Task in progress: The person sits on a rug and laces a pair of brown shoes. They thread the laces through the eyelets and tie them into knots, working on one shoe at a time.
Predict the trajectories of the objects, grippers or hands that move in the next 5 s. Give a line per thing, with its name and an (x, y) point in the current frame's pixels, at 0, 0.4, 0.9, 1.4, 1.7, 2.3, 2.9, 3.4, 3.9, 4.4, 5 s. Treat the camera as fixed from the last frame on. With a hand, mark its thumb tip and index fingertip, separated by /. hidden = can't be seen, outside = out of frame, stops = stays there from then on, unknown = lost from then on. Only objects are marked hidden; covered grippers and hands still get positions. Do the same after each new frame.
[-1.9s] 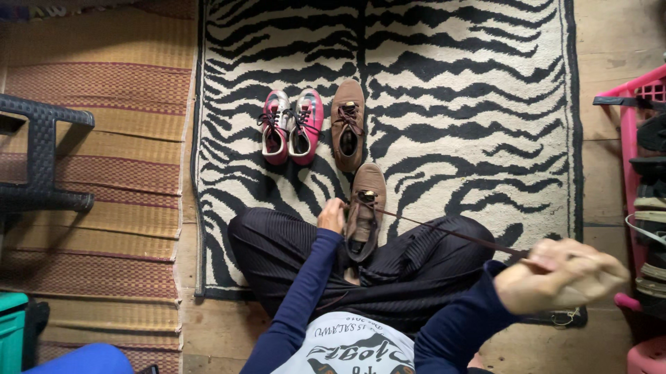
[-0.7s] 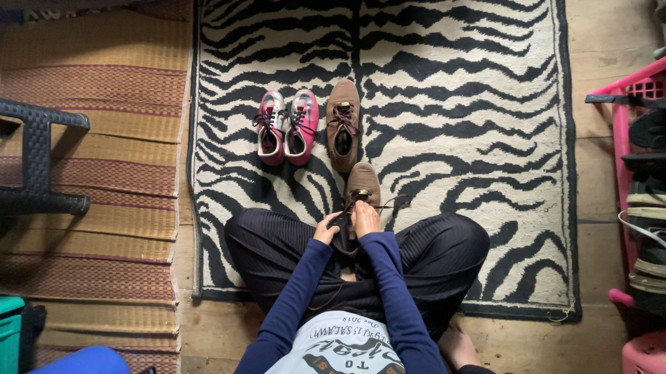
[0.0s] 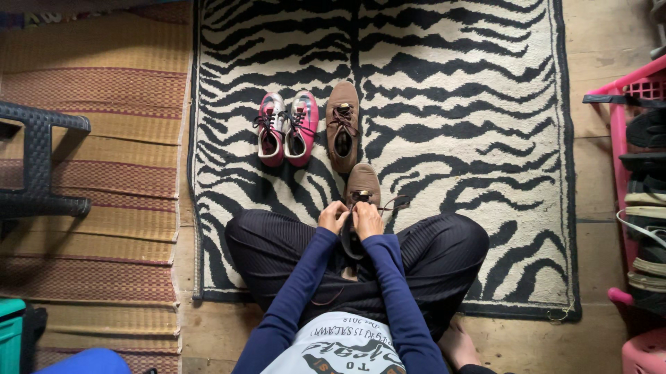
dark brown shoelace: (359, 208) (336, 223) (344, 218) (349, 211) (343, 204) (333, 214) (352, 208) (354, 207) (369, 208) (387, 216) (363, 209)
left hand: (349, 211)/(345, 210) (214, 226)/(203, 218) (318, 237)/(323, 235) (352, 198)/(350, 198) (299, 200)/(308, 202) (239, 246)/(245, 248) (368, 212)/(367, 200) (367, 212)/(371, 191) (360, 211)/(364, 185) (351, 222)/(349, 212) (349, 216)/(351, 211)
right hand: (355, 214)/(358, 210) (371, 221)/(382, 197) (370, 218)/(374, 205) (370, 217)/(373, 205) (373, 217)/(376, 210) (375, 216)/(376, 210) (379, 216)/(378, 210) (378, 216)/(378, 210) (382, 204)/(385, 206) (483, 214)/(482, 222) (358, 215)/(359, 212)

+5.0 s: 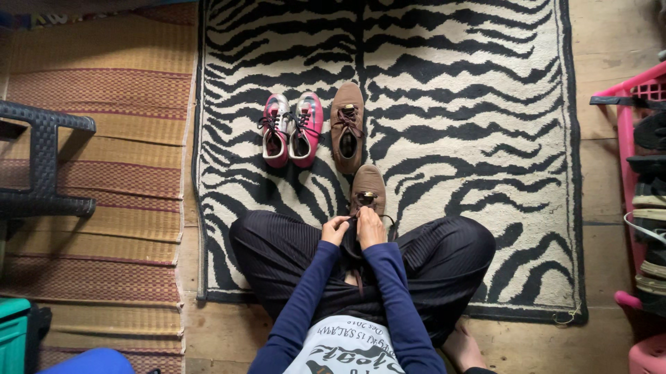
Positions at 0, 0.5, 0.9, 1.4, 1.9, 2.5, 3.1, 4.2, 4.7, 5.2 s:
dark brown shoelace: (366, 211) (352, 213) (356, 214) (358, 210) (346, 214) (366, 211) (366, 211) (379, 223) (366, 211) (365, 209)
left hand: (351, 218)/(354, 213) (330, 201)/(331, 204) (271, 229)/(270, 226) (356, 209)/(350, 208) (284, 218)/(292, 224) (366, 222)/(365, 216) (368, 219)/(365, 218) (349, 220)/(350, 216) stops
right hand: (361, 217)/(361, 215) (367, 225)/(374, 204) (373, 225)/(379, 208) (375, 226)/(376, 216) (374, 226)/(376, 218) (377, 226)/(377, 219) (375, 223)/(376, 218) (437, 222)/(438, 226) (361, 219)/(361, 218) (363, 218)/(364, 219)

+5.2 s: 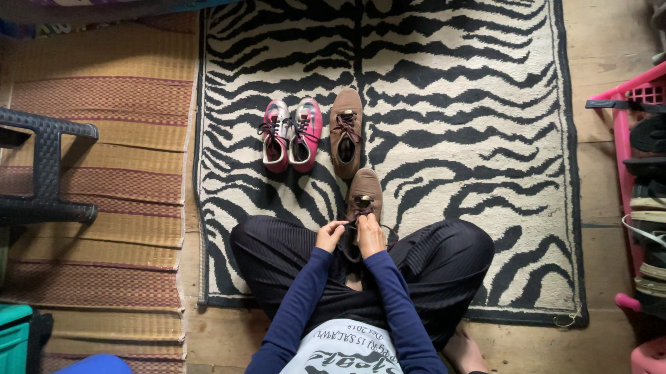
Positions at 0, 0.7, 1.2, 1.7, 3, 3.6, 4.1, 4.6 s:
dark brown shoelace: (362, 214) (353, 220) (359, 216) (348, 221) (365, 216) (365, 217) (367, 220) (375, 230)
left hand: (346, 223)/(351, 219) (250, 223)/(249, 227) (352, 218)/(350, 213) (301, 215)/(306, 221) (366, 230)/(365, 229) (364, 230)/(365, 219) (356, 230)/(356, 210) (330, 226)/(332, 222)
right hand: (360, 223)/(362, 224) (370, 236)/(378, 209) (369, 234)/(371, 218) (370, 233)/(373, 219) (375, 235)/(373, 226) (375, 228)/(373, 225) (386, 225)/(386, 228) (475, 235)/(471, 237)

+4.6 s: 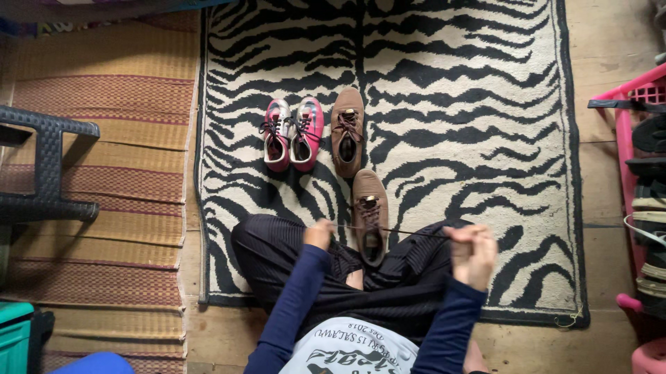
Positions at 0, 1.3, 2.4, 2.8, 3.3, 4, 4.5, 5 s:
dark brown shoelace: (375, 228) (368, 208) (368, 212) (367, 215) (372, 221) (367, 216) stops
left hand: (330, 224)/(331, 220) (380, 176)/(379, 145) (362, 210)/(363, 214) (363, 208)/(365, 212) (330, 226)/(329, 226) (356, 225)/(354, 223) (360, 227)/(358, 223) (361, 210)/(359, 202)
right hand: (474, 232)/(470, 234) (363, 222)/(361, 223) (371, 220)/(369, 212) (367, 220)/(369, 219) (453, 202)/(442, 204) (375, 228)/(381, 226) (369, 208)/(369, 214) (368, 213)/(367, 223)

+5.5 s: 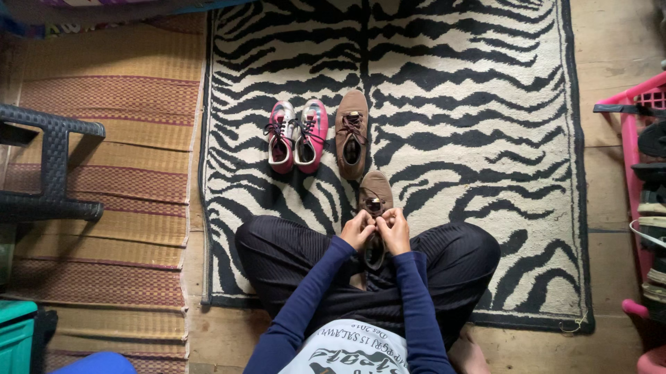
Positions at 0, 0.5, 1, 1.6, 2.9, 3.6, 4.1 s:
brown suede shoe: (374, 218) (374, 217) (374, 217) (375, 217) (404, 129) (407, 133) (413, 131)
brown suede shoe: (352, 135) (352, 135) (352, 135) (352, 135) (352, 135) (366, 132) (380, 131)
dark brown shoelace: (375, 218) (373, 215) (374, 215) (375, 217) (408, 127) stops
left hand: (372, 225)/(368, 222) (369, 219)/(364, 217) (369, 218)/(365, 215) (374, 217)/(371, 215) (398, 162)/(396, 140) (373, 162)/(358, 137) (291, 158)/(282, 146)
right hand: (379, 218)/(384, 216) (376, 223)/(375, 219) (380, 221)/(379, 217) (381, 223)/(381, 219) (413, 155)/(411, 144) (407, 158)/(419, 142) (342, 163)/(341, 147)

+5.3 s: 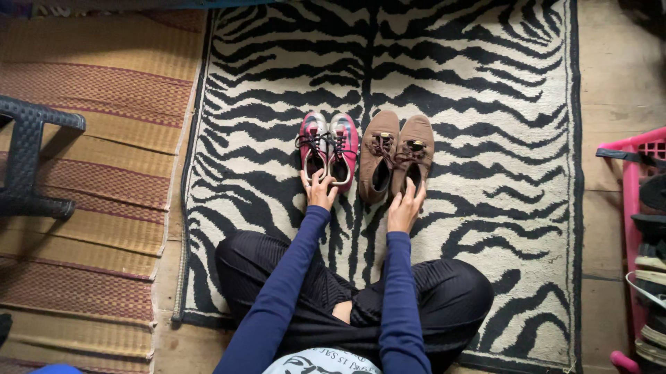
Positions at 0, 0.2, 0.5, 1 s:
left hand: (336, 188)/(334, 180) (336, 188)/(334, 181) (338, 187)/(335, 181) (381, 209)/(384, 182)
right hand: (400, 194)/(410, 178) (404, 192)/(408, 176) (409, 194)/(414, 176) (385, 199)/(384, 177)

